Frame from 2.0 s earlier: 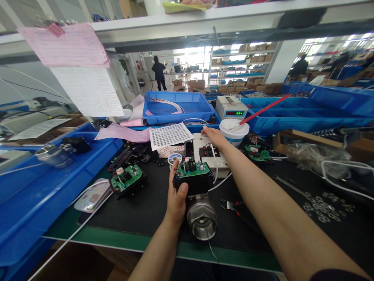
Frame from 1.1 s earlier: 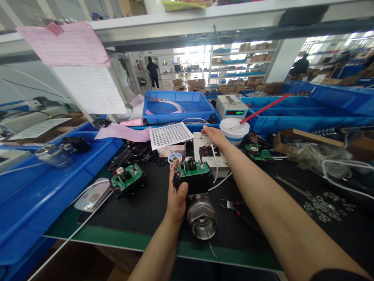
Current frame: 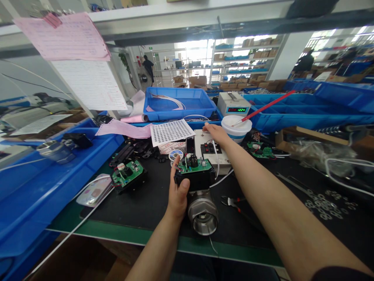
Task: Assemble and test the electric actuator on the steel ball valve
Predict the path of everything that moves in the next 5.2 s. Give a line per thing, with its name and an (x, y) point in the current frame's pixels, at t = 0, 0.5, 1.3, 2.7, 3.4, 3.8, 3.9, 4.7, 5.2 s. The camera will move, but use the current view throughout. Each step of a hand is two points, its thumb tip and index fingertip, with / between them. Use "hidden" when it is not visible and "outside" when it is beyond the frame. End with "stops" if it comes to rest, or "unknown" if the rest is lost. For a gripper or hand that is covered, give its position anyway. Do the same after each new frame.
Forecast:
electric actuator with green circuit board on steel ball valve: (198, 183) (197, 183) (200, 219) (200, 209) (197, 209) (198, 209) (198, 209) (196, 205) (196, 212)
left hand: (186, 178)/(178, 156) (185, 180)/(178, 157) (200, 267)/(174, 196) (204, 235)/(174, 188) (203, 240)/(172, 188) stops
right hand: (206, 122)/(202, 131) (214, 120)/(209, 122) (224, 203)/(212, 178) (217, 222)/(217, 195) (213, 222)/(213, 196) (213, 223)/(212, 197) (213, 224)/(212, 197) (212, 226)/(212, 199) (213, 227)/(213, 200)

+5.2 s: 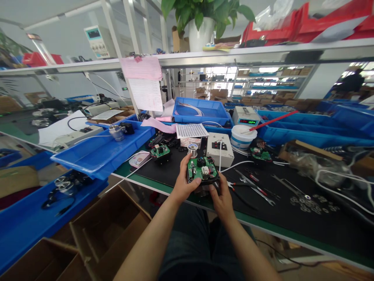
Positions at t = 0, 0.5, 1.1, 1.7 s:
left hand: (200, 178)/(191, 155) (200, 179)/(191, 155) (201, 179)/(192, 156) (202, 186)/(191, 156)

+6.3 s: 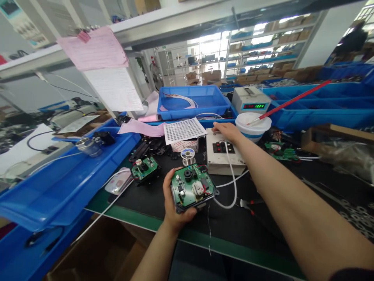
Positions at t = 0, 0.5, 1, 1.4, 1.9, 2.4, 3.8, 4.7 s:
electric actuator with green circuit board on steel ball valve: (192, 188) (192, 188) (192, 189) (192, 189) (192, 189) (195, 186) (181, 156) hidden
left hand: (196, 213)/(174, 171) (195, 213)/(173, 170) (196, 214)/(173, 171) (195, 214)/(173, 171) (195, 215)/(174, 171) (202, 203)/(177, 166) (169, 144)/(174, 143) unknown

